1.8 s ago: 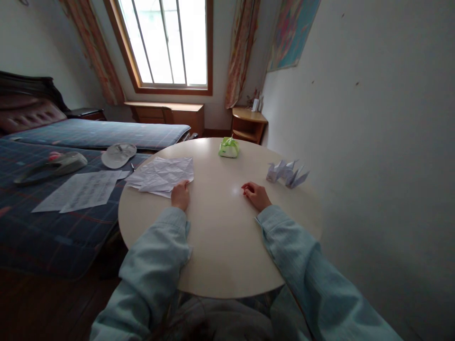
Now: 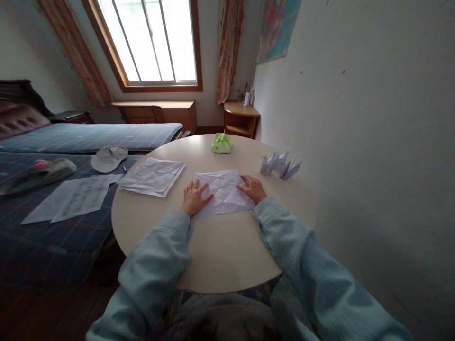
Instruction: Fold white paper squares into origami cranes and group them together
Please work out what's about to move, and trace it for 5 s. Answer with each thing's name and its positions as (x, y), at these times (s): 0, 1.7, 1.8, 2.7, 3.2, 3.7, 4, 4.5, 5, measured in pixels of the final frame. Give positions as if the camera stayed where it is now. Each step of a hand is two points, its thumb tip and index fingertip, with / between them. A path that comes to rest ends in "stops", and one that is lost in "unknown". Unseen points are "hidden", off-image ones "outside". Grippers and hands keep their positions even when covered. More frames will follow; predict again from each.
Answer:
left hand: (212, 196)/(208, 185) (207, 188)/(205, 180) (206, 189)/(205, 180) (194, 190)/(200, 187) (214, 195)/(218, 186) (222, 198)/(223, 192) (223, 198)/(224, 190) (222, 199)/(224, 191) (219, 196)/(221, 189)
right hand: (237, 186)/(239, 177) (235, 190)/(238, 177) (235, 189)/(240, 174) (242, 186)/(240, 187) (243, 187)/(234, 189) (234, 188)/(238, 176) (235, 189)/(236, 176) (237, 184)/(239, 180) (231, 192)/(231, 193)

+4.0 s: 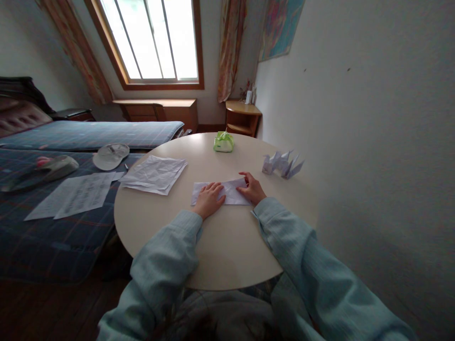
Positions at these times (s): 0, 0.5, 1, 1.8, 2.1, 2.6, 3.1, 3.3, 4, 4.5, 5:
creased white paper square: (227, 192) (228, 190) (225, 194) (223, 193) (225, 197) (220, 196) (220, 196) (218, 196) (220, 197) (222, 198) (218, 192)
left hand: (225, 197)/(226, 188) (224, 197)/(226, 189) (221, 194)/(222, 187) (226, 199)/(224, 188) (229, 202)/(229, 190) (217, 191)/(211, 182) (213, 189)/(211, 179) (206, 185)/(204, 174) (220, 191)/(212, 176) (223, 191)/(223, 183) (209, 179)/(210, 176)
right hand: (237, 188)/(238, 174) (239, 183)/(241, 178) (233, 191)/(233, 191) (231, 197)/(230, 195) (232, 194)/(227, 190) (230, 196)/(225, 193) (230, 196)/(226, 196) (230, 196)/(226, 196) (230, 195)/(226, 195) (230, 194)/(226, 194) (228, 194)/(229, 182)

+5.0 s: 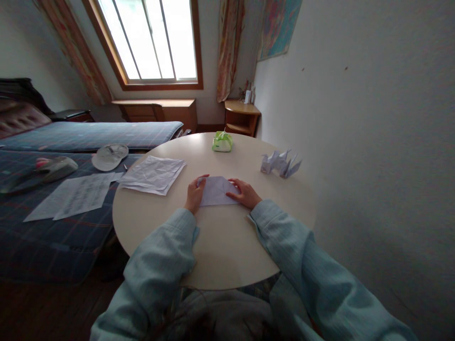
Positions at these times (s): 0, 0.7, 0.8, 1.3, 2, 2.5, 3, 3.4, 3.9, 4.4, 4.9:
creased white paper square: (216, 191) (214, 179) (215, 181) (222, 198) (218, 200) (219, 200) (222, 197) stops
left hand: (207, 179)/(208, 176) (216, 182)/(216, 181) (214, 183)/(214, 181) (215, 195)/(221, 184) (211, 190)/(216, 186) (209, 191)/(216, 192) (220, 194)/(222, 189) (227, 204)/(222, 186) (225, 200)/(222, 185) (225, 201)/(222, 185) unknown
right hand: (227, 194)/(227, 182) (229, 193)/(227, 192) (226, 195)/(225, 195) (231, 186)/(234, 176) (240, 192)/(231, 191) (233, 192)/(227, 195) (234, 191)/(228, 191) (237, 189)/(229, 189) (233, 189)/(229, 188) stops

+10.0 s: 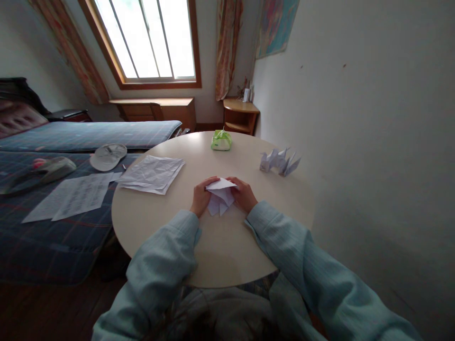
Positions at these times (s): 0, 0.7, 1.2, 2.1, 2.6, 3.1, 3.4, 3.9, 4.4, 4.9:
creased white paper square: (221, 193) (218, 185) (225, 183) (226, 182) (217, 187) (215, 189) (218, 190) (220, 188) (222, 190) (223, 193)
left hand: (211, 188)/(219, 180) (211, 182)/(214, 185) (215, 187)/(222, 179) (213, 188)/(218, 180) (208, 184)/(213, 182) (203, 185)/(207, 182) (207, 185)/(211, 184) (203, 178)/(209, 172) (213, 183)/(209, 174) (217, 184)/(214, 182)
right hand: (231, 188)/(225, 183) (227, 191)/(221, 189) (221, 199)/(215, 191) (214, 200)/(212, 190) (219, 198)/(213, 190) (236, 173)/(234, 175) (228, 178)/(230, 176) (228, 183)/(232, 175) (228, 182)/(231, 176) (228, 182)/(229, 178)

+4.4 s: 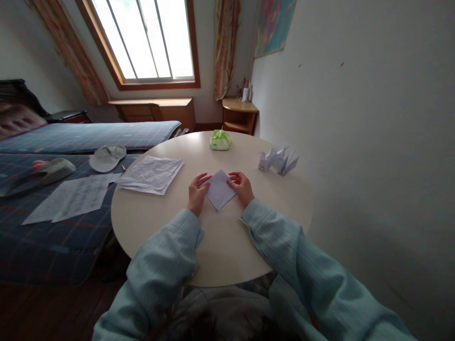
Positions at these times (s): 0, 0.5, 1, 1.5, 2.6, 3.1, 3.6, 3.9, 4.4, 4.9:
creased white paper square: (220, 189) (221, 192) (224, 180) (224, 179) (216, 191) (218, 191) (220, 187) (222, 184) stops
right hand: (227, 181)/(229, 175) (226, 181)/(227, 178) (235, 177)/(236, 174) (235, 177)/(237, 174) (220, 186)/(221, 176) (229, 185)/(229, 183) (235, 183)/(235, 182) (236, 184)/(236, 182) (231, 182)/(236, 181) (232, 180)/(236, 177)

